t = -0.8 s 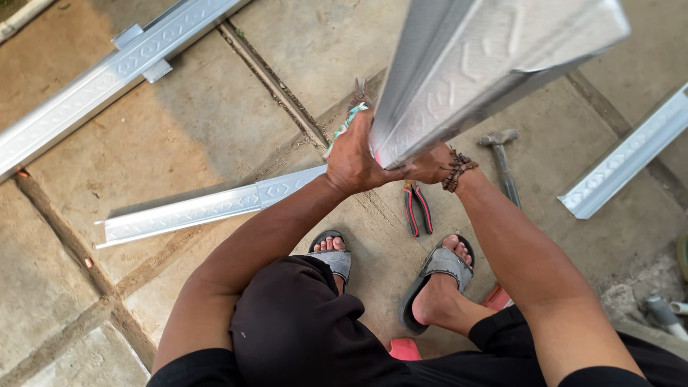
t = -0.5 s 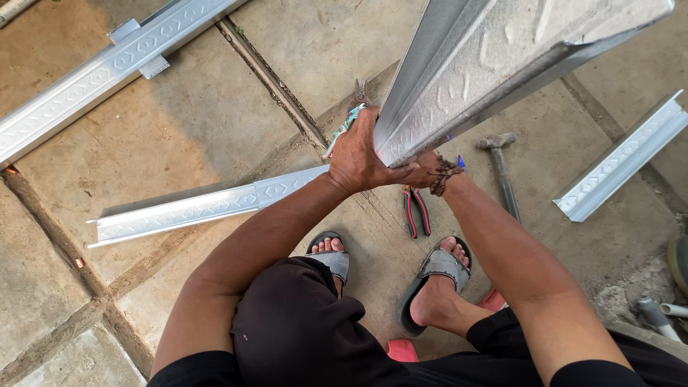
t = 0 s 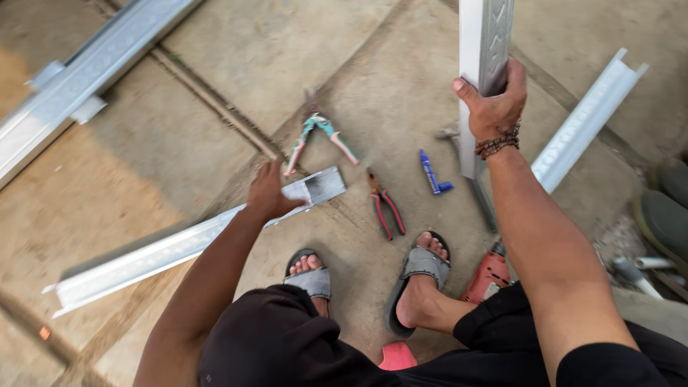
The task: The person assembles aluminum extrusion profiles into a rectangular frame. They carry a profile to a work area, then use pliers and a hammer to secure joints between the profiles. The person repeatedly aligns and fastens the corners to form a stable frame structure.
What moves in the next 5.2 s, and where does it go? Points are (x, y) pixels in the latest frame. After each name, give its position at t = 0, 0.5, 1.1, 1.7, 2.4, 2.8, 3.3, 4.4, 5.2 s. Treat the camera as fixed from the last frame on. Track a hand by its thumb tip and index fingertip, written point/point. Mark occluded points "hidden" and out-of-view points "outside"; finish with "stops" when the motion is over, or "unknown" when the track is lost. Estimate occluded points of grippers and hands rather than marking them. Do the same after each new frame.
short embossed metal profile: (484, 59) (516, 96) (511, 110) stops
long metal channel with screws and red mark: (204, 238) (205, 241) (205, 242) (190, 249) (191, 251) (191, 251) (193, 253) stops
red and black pliers: (383, 204) (383, 204) (383, 204) (379, 215) (356, 209) (357, 207) (360, 211) (360, 212) (362, 219)
left hand: (307, 205)/(278, 155) (280, 235)/(265, 200) (282, 235)/(266, 200) (291, 222)/(274, 197) (289, 221)/(279, 201) (287, 218)/(280, 200) (286, 217)/(282, 202) (286, 216)/(282, 204) (287, 219)/(284, 208)
right hand: (452, 85)/(492, 68) (508, 160)/(556, 155) (388, 205)/(404, 186) (377, 227)/(381, 236) (351, 220)/(350, 215) (351, 219)/(353, 216) (354, 222)/(361, 210) (350, 222)/(358, 221) (358, 229)/(360, 230)

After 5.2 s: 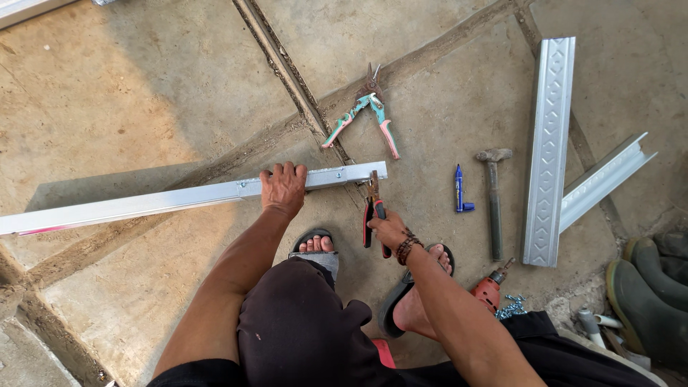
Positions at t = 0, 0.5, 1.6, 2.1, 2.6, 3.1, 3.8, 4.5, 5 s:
left hand: (297, 187)/(298, 175) (295, 185)/(298, 173) (296, 185)/(299, 176) (293, 189)/(296, 175) (298, 193)/(296, 174) (300, 193)/(290, 160) (299, 196)/(287, 155) (301, 197)/(291, 162) (302, 197)/(293, 163)
right hand: (368, 219)/(368, 220) (370, 216)/(371, 216) (369, 218)/(371, 220) (375, 227)/(378, 218) (373, 227)/(375, 227) (382, 220)/(381, 222) (375, 223)/(375, 217) (366, 212)/(370, 217) (366, 204)/(371, 213)

